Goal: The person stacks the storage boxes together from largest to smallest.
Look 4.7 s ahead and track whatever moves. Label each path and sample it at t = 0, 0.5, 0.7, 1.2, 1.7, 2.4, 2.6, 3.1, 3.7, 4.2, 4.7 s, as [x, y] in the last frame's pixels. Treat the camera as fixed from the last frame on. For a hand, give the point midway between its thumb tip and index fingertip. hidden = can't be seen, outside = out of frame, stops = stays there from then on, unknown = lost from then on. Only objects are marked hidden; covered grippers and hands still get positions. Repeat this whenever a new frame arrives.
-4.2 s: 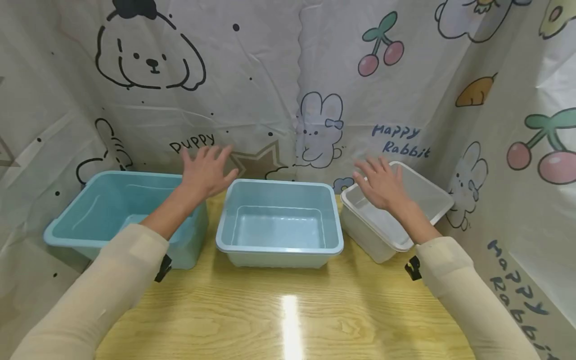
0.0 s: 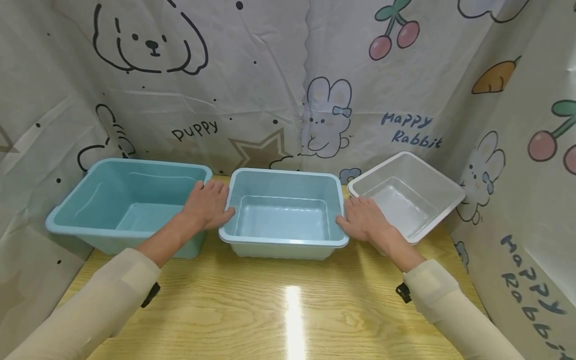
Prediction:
light blue plastic box: [284, 213] [284, 213] [284, 214] [287, 211] [290, 208] [293, 217] [293, 222] [293, 236] [291, 252] [292, 257] [290, 261]
left hand: [224, 200] [224, 200] [223, 201] [224, 199] [221, 198] [216, 210] [214, 215] [215, 227] [217, 241] [218, 247] [218, 250]
right hand: [336, 212] [337, 212] [337, 213] [342, 211] [350, 211] [356, 221] [356, 225] [357, 240] [356, 254] [355, 260] [353, 262]

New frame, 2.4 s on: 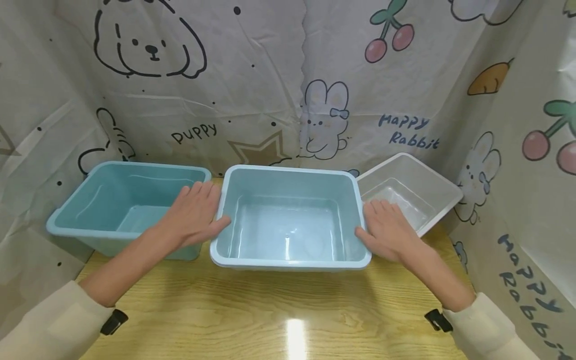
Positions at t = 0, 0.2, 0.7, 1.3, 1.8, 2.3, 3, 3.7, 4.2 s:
light blue plastic box: [291, 218] [291, 223] [291, 236] [290, 252] [290, 257] [288, 261] [289, 262] [290, 264] [296, 271]
left hand: [215, 211] [213, 216] [213, 228] [216, 242] [217, 248] [217, 251] [217, 253] [216, 254] [221, 252]
right hand: [354, 222] [353, 226] [355, 241] [354, 254] [353, 260] [351, 262] [349, 265] [348, 266] [349, 261]

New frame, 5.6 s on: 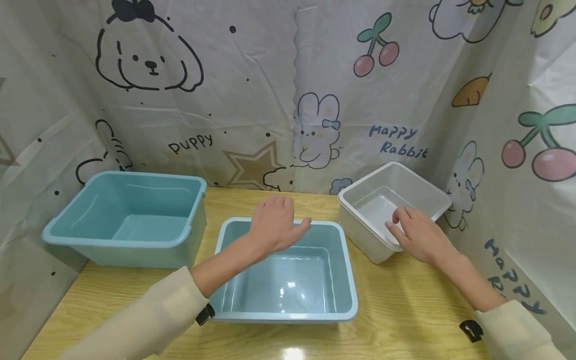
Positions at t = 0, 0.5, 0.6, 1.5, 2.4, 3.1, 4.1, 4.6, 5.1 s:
left hand: [292, 214] [312, 213] [316, 213] [341, 213] [351, 218] [353, 217] [350, 219] stops
right hand: [381, 222] [392, 210] [393, 207] [396, 188] [408, 185] [414, 183] [416, 185] [418, 188] [419, 190]

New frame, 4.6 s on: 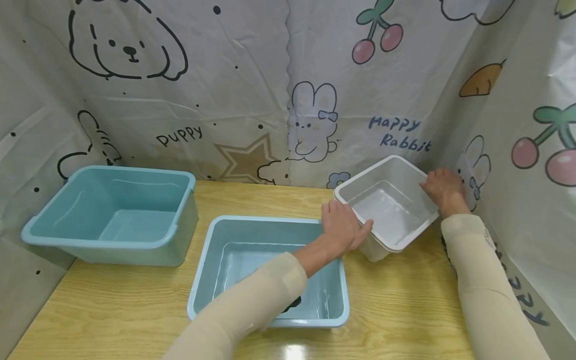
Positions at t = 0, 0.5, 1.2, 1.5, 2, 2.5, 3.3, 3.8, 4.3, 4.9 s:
white plastic box: [388, 205] [388, 206] [387, 207] [388, 207] [390, 194] [392, 174] [383, 152] [369, 147] [358, 152] [331, 173]
left hand: [348, 219] [348, 220] [346, 220] [343, 219] [335, 206] [334, 180] [318, 156] [299, 150] [282, 153] [247, 172]
right hand: [419, 184] [420, 186] [430, 200] [432, 197] [437, 181] [444, 168] [438, 154] [432, 149] [425, 156] [406, 175]

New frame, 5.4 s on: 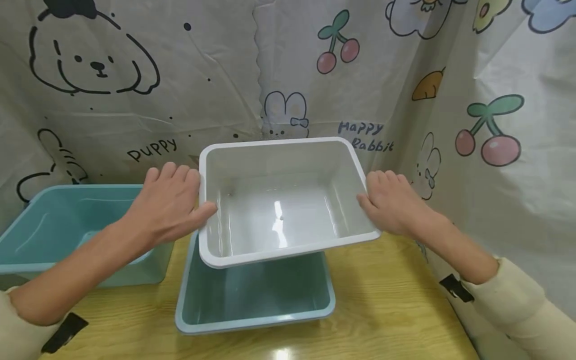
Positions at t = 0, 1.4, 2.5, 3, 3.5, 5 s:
white plastic box: [284, 201] [265, 237] [259, 249] [257, 254] [257, 260] [258, 263]
left hand: [195, 200] [175, 226] [177, 238] [176, 242] [180, 247] [185, 252]
right hand: [358, 195] [343, 227] [332, 239] [329, 245] [325, 251] [322, 257]

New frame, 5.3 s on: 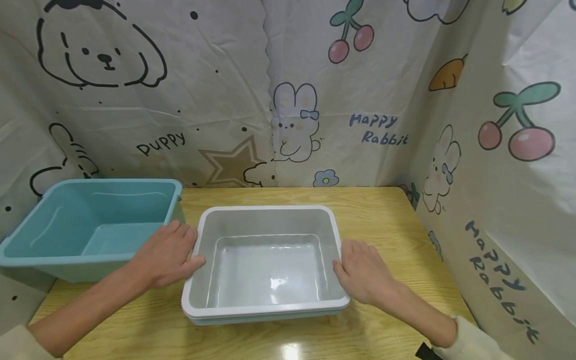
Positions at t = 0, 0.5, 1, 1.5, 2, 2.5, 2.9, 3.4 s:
left hand: [194, 249] [194, 251] [194, 251] [185, 244] [134, 220] [94, 212] [74, 208] [64, 204]
right hand: [332, 258] [332, 258] [332, 259] [331, 249] [313, 229] [298, 216] [280, 210] [256, 204]

